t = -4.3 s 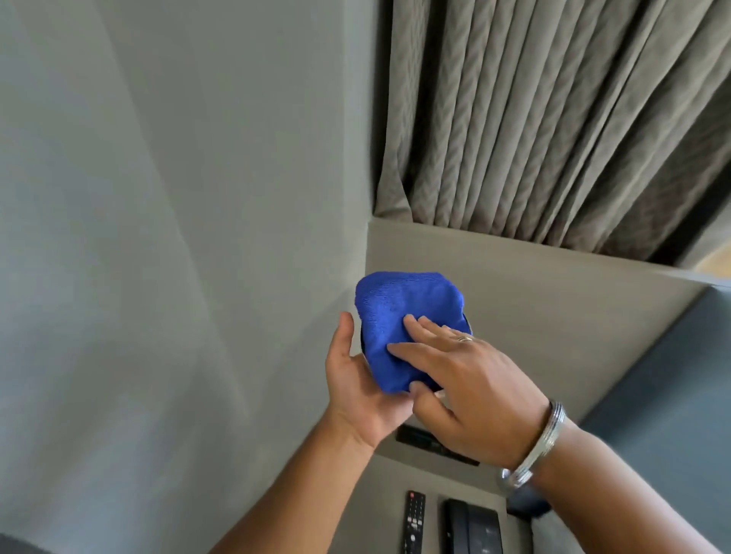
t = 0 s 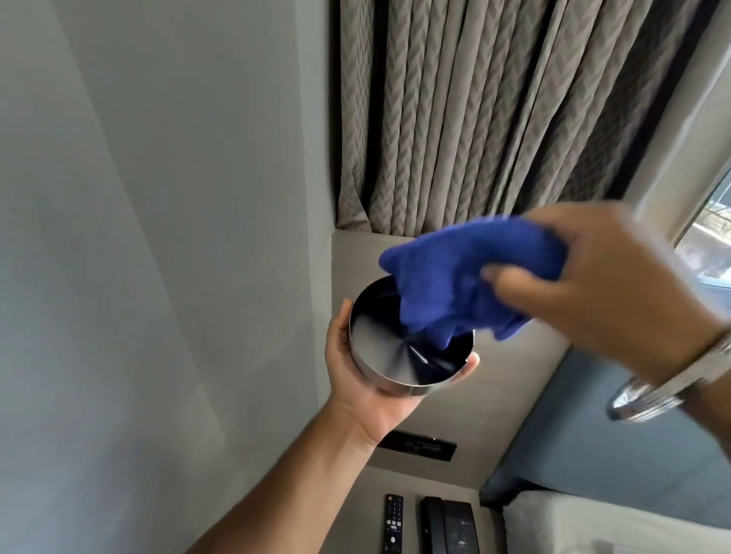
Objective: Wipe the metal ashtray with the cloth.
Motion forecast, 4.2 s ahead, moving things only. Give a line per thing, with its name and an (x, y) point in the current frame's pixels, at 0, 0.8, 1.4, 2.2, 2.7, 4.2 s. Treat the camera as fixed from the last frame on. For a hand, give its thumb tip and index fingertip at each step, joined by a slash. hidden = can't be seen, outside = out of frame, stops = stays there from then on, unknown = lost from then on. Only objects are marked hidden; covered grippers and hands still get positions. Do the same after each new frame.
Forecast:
blue cloth: (468, 276) (473, 316) (390, 359) (524, 352) (428, 409) (427, 361)
round metal ashtray: (411, 337) (360, 341) (378, 342) (363, 327) (396, 332) (388, 364)
left hand: (376, 303)/(431, 298) (317, 309)/(374, 297) (371, 320)/(405, 316) (332, 302)/(367, 282) (388, 308)/(418, 290) (369, 337)/(411, 331)
right hand: (487, 279)/(504, 273) (485, 269)/(486, 280) (399, 363)/(410, 375) (494, 299)/(504, 310) (413, 359)/(421, 367) (430, 384)/(427, 380)

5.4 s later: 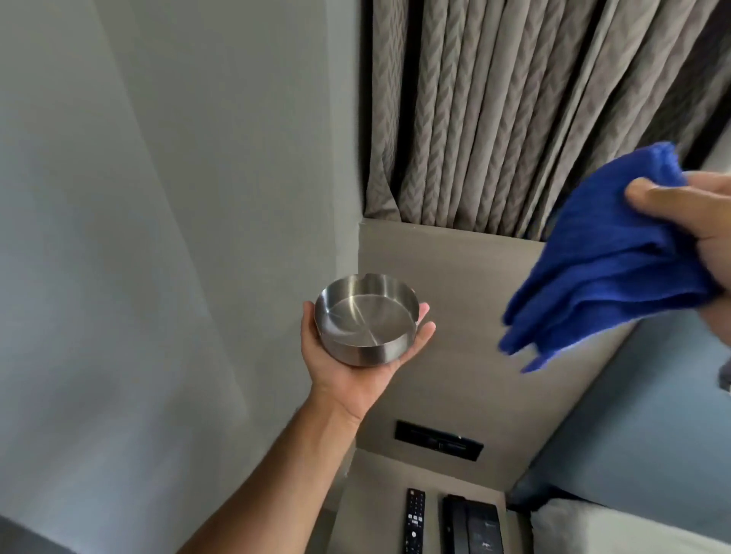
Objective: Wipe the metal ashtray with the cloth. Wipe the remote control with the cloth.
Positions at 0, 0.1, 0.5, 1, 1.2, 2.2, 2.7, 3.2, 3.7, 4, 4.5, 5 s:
blue cloth: (608, 240) (622, 229) (454, 226) (383, 285) (380, 299) (400, 357) (398, 298) (412, 317) (466, 418) (463, 486) (460, 509) (464, 507)
round metal ashtray: (363, 321) (360, 319) (375, 339) (362, 368) (367, 375) hidden hidden (374, 368) (375, 470) (375, 516) (367, 524) (375, 518)

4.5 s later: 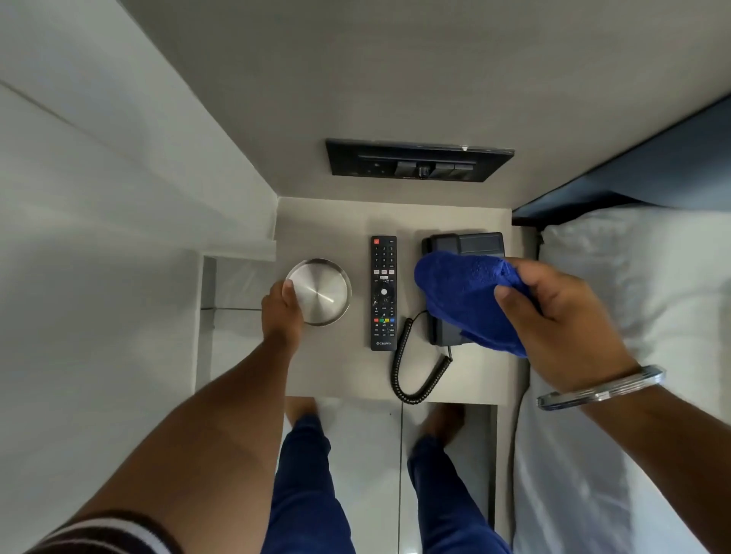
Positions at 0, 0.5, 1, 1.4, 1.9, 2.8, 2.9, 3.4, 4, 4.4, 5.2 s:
blue cloth: (471, 297) (479, 294) (547, 304) outside hidden hidden hidden hidden hidden hidden hidden
black remote control: (384, 292) (384, 292) (386, 289) (439, 366) hidden hidden hidden hidden hidden hidden hidden
left hand: (283, 284)/(291, 293) (324, 257)/(312, 250) (399, 255)/(379, 249) (379, 145)/(448, 227) unknown
right hand: (505, 282)/(486, 270) (515, 280)/(496, 268) (586, 294)/(563, 271) outside unknown

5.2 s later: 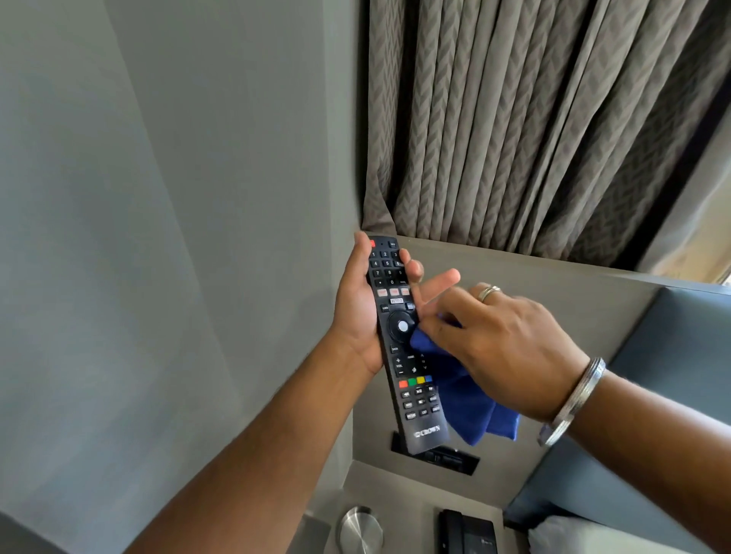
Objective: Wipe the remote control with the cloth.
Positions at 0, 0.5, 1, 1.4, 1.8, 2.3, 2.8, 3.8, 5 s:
blue cloth: (463, 394) (438, 400) (463, 356) (446, 369) (453, 360) (458, 373) (458, 419) (469, 446) (505, 401)
black remote control: (405, 343) (406, 342) (412, 341) (407, 346) (419, 346) (398, 330) (397, 318) (414, 338) (423, 333)
left hand: (368, 231)/(414, 260) (368, 226)/(418, 257) (378, 223)/(446, 255) (366, 243)/(417, 269) (388, 238)/(442, 272) (357, 219)/(409, 253) (346, 215)/(398, 243) (369, 227)/(417, 260) (376, 211)/(429, 243)
right hand: (466, 349)/(445, 329) (450, 357)/(427, 338) (434, 277)/(435, 278) (432, 347)/(419, 346) (422, 286)/(415, 291) (437, 304)/(418, 296) (468, 400)/(436, 379) (451, 410)/(435, 391) (494, 389)/(470, 373)

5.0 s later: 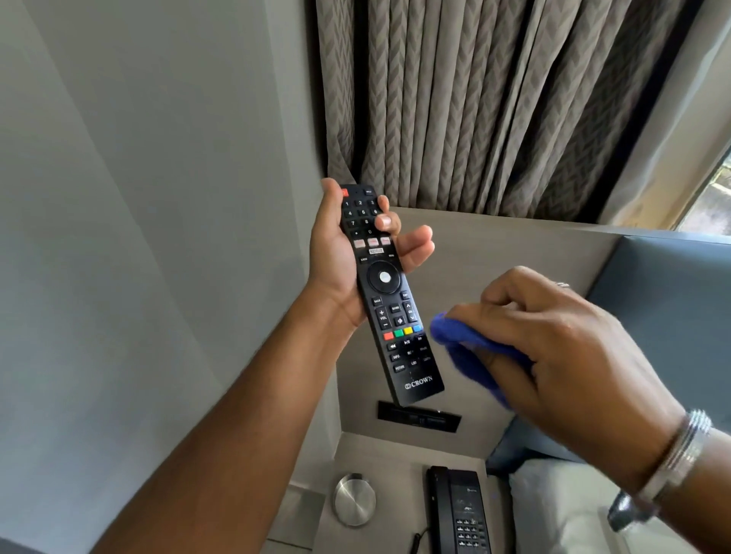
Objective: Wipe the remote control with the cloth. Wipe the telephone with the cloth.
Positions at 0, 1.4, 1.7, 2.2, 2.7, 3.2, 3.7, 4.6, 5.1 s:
blue cloth: (474, 354) (485, 450) (402, 334) (500, 515) (490, 460) (469, 505) (465, 499) (472, 514) (476, 530)
black remote control: (388, 294) (362, 274) (386, 277) (394, 373) (400, 487) (404, 500) (408, 479) stops
left hand: (336, 175)/(392, 205) (308, 171)/(362, 197) (328, 170)/(384, 199) (374, 312)/(409, 339) (396, 441)/(403, 467) (394, 456)/(398, 479) (444, 461)/(435, 452) (453, 465)/(442, 454) (454, 465)/(441, 456)
right hand: (462, 344)/(439, 330) (470, 362)/(448, 352) (425, 354)/(394, 333) (490, 466)/(478, 458) (506, 458)/(500, 452) outside/(462, 539) (455, 494)/(463, 474) (460, 516)/(461, 491) (471, 553)/(470, 525)

